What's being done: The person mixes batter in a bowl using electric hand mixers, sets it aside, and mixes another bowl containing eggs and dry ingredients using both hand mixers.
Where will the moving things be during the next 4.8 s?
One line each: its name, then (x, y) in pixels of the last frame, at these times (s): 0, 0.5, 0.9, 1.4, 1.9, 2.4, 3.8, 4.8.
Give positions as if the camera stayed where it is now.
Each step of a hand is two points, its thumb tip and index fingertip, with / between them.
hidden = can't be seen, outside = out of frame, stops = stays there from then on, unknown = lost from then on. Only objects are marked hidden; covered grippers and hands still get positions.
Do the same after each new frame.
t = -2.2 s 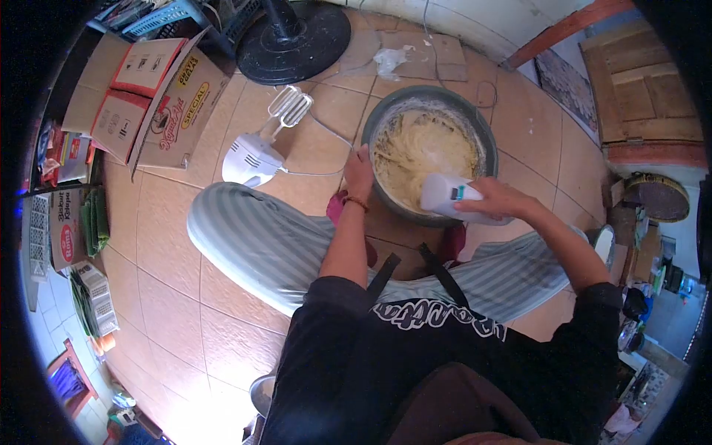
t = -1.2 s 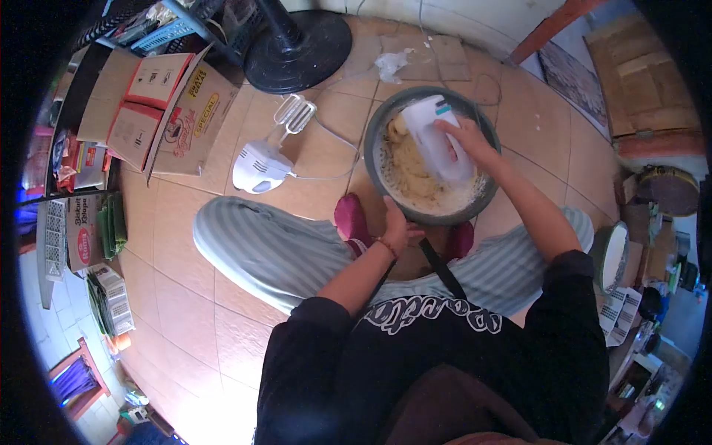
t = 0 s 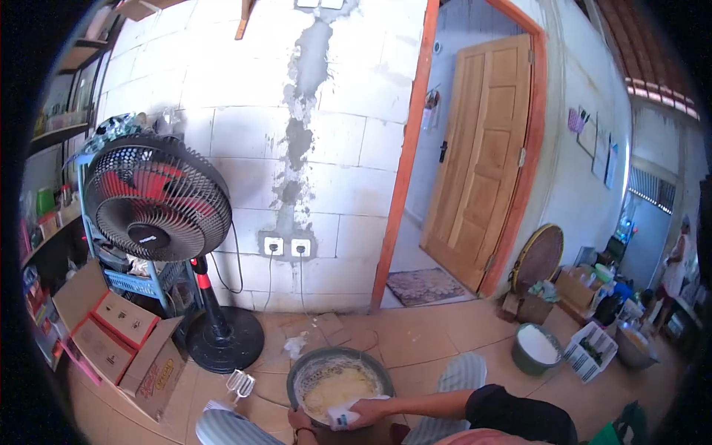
white electric hand mixer: (354, 414) (332, 397) (331, 377) (360, 376) (349, 411) (330, 372) (338, 403) (369, 404)
left hand: (299, 406)/(296, 408) (303, 412)/(300, 412) (304, 408)/(296, 407) (293, 398)/(290, 403) (292, 395)/(291, 402) (290, 393)/(291, 401) (289, 399)/(290, 401) (202, 359)/(193, 352)
right hand: (349, 429)/(352, 418) (321, 386)/(329, 394) (328, 361)/(328, 367) (351, 376)/(361, 377) (352, 421)/(356, 416) (329, 358)/(334, 366) (334, 399)/(340, 402) (372, 422)/(373, 411)

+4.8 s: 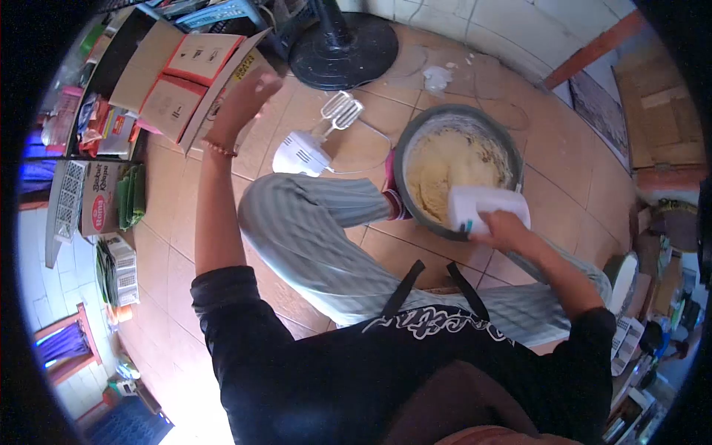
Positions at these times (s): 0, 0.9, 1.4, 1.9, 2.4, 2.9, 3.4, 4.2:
white electric hand mixer: (487, 211) (503, 199) (510, 196) (511, 191) stops
white electric hand mixer: (301, 155) (301, 155) (284, 146) (365, 65) (474, 150) (463, 164) (453, 168) (452, 170)
left hand: (279, 89)/(271, 78) (289, 185)/(280, 174) (266, 162)/(259, 149) (301, 62)/(308, 31) (439, 138)/(474, 113) (443, 164)/(466, 135) (440, 171)/(452, 144) (434, 177)/(449, 154)
right hand: (474, 239)/(484, 222) (527, 182)/(517, 198) (535, 178)/(521, 194) (528, 176)/(516, 189) (524, 178)/(519, 187) (521, 177)/(516, 188) (519, 176)/(514, 187) (515, 177)/(513, 189)

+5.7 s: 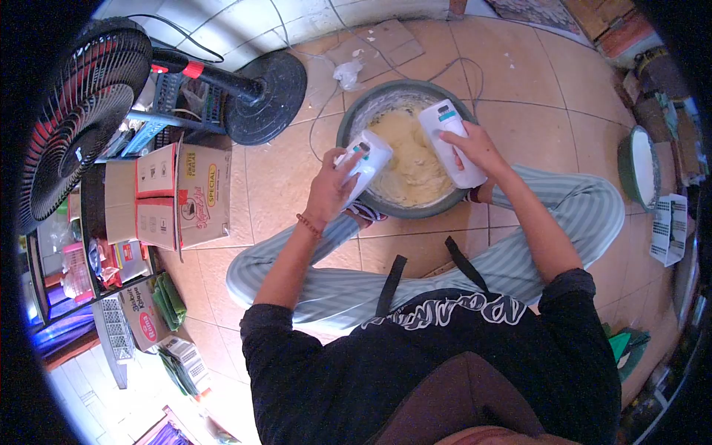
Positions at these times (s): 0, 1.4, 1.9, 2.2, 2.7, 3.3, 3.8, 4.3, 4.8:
white electric hand mixer: (452, 142) (377, 115) (370, 128) (399, 105) (455, 137) (439, 205) (441, 168) (445, 113) (388, 104)
white electric hand mixer: (360, 165) (403, 183) (402, 183) (385, 185) (356, 172) (351, 162) (349, 163) (385, 195) (417, 194)
left hand: (356, 177)/(358, 152) (423, 213)/(416, 182) (423, 210)/(412, 179) (402, 209)/(387, 189) (361, 183)/(349, 176) (355, 170)/(344, 165) (343, 183)/(339, 172) (381, 218)/(382, 204) (419, 224)/(417, 206)
right hand: (444, 135)/(452, 139) (356, 114)/(362, 105) (351, 122)/(361, 122) (386, 88)/(391, 91) (455, 151)/(463, 139) (431, 235)/(440, 220) (450, 148)/(455, 158) (447, 94)/(455, 103) (375, 93)/(395, 97)

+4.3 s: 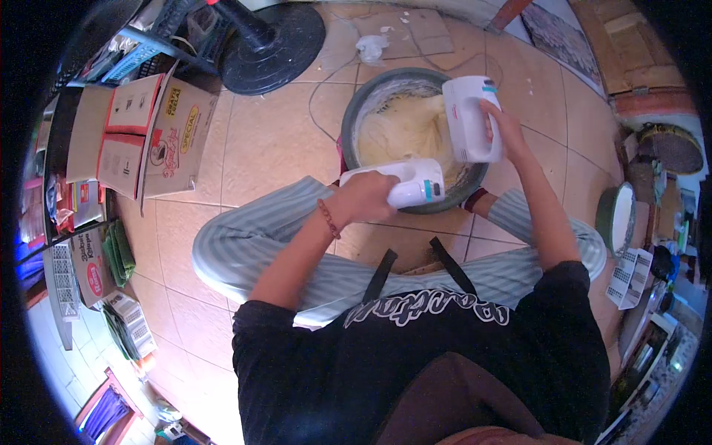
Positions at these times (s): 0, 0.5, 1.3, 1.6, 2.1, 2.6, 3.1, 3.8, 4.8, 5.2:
white electric hand mixer: (473, 119) (424, 92) (386, 134) (401, 118) (458, 110) (479, 182) (434, 200) (476, 149) (404, 97) (386, 123)
white electric hand mixer: (396, 184) (428, 191) (434, 193) (426, 192) (400, 181) (372, 152) (370, 138) (386, 161) (448, 180) (448, 181)
left hand: (388, 208)/(390, 192) (424, 222)/(425, 203) (435, 227)/(440, 196) (432, 228)/(427, 194) (398, 206)/(386, 187) (369, 165)/(354, 153) (366, 154)/(353, 142) (374, 188)/(374, 173) (447, 208)/(448, 192) (450, 214)/(450, 190)
right hand: (482, 103)/(485, 113) (416, 76)/(433, 87) (374, 145)/(388, 134) (386, 107)/(402, 111) (463, 90)/(468, 103) (462, 211)/(475, 196) (429, 204)/(436, 212) (493, 133)/(491, 145) (390, 87)/(403, 92) (370, 130)/(386, 124)

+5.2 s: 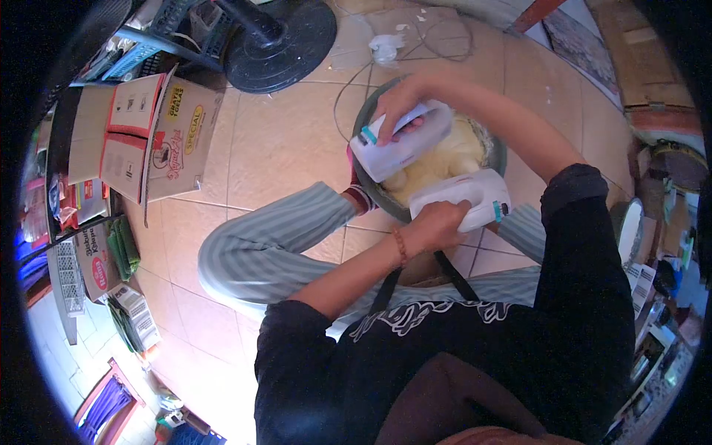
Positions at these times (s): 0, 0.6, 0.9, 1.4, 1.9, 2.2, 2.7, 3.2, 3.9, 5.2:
white electric hand mixer: (400, 139) (428, 124) (458, 110) (501, 168) (475, 241) (445, 245) (469, 203) (488, 146) (402, 125) (437, 119)
white electric hand mixer: (462, 201) (447, 201) (425, 194) (388, 169) (376, 168) (382, 160) (379, 169) (415, 218) (450, 221) (418, 205)
left hand: (461, 235)/(463, 211) (453, 233)/(447, 206) (429, 223)/(418, 197) (388, 185)/(373, 167) (376, 179)/(364, 166) (382, 174)/(369, 161) (375, 191)/(365, 172) (412, 246)/(411, 229) (452, 260)/(454, 232) (423, 234)/(411, 209)
right hand: (384, 146)/(400, 138) (419, 101)/(429, 111) (465, 87)/(469, 102) (499, 161)/(509, 172) (458, 261)/(469, 251) (442, 239)/(448, 254) (489, 188)/(485, 197) (501, 124)/(502, 139) (384, 120)/(402, 121) (444, 92)/(452, 106)

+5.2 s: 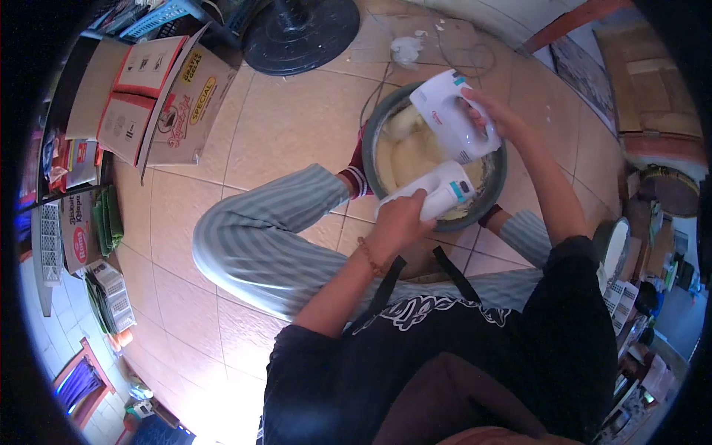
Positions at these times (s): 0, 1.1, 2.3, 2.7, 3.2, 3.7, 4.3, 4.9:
white electric hand mixer: (454, 116) (484, 229) (498, 165) (478, 119) (435, 113) (411, 152) (444, 120) (501, 150)
white electric hand mixer: (429, 192) (397, 154) (419, 194) (444, 202) (456, 210) (459, 208) (444, 203) (409, 166)
left hand: (432, 221)/(421, 196) (397, 175)/(382, 157) (413, 225)/(413, 206) (439, 233)/(440, 216) (454, 251)/(459, 221) (463, 246)/(459, 219) (451, 236)/(443, 209) (408, 187)/(389, 164)
right hand: (464, 91)/(469, 106) (465, 254)/(479, 246) (515, 154)/(511, 164) (491, 98)/(492, 111) (423, 101)/(434, 108) (401, 167)/(413, 158) (443, 94)/(449, 106) (512, 132)/(510, 140)

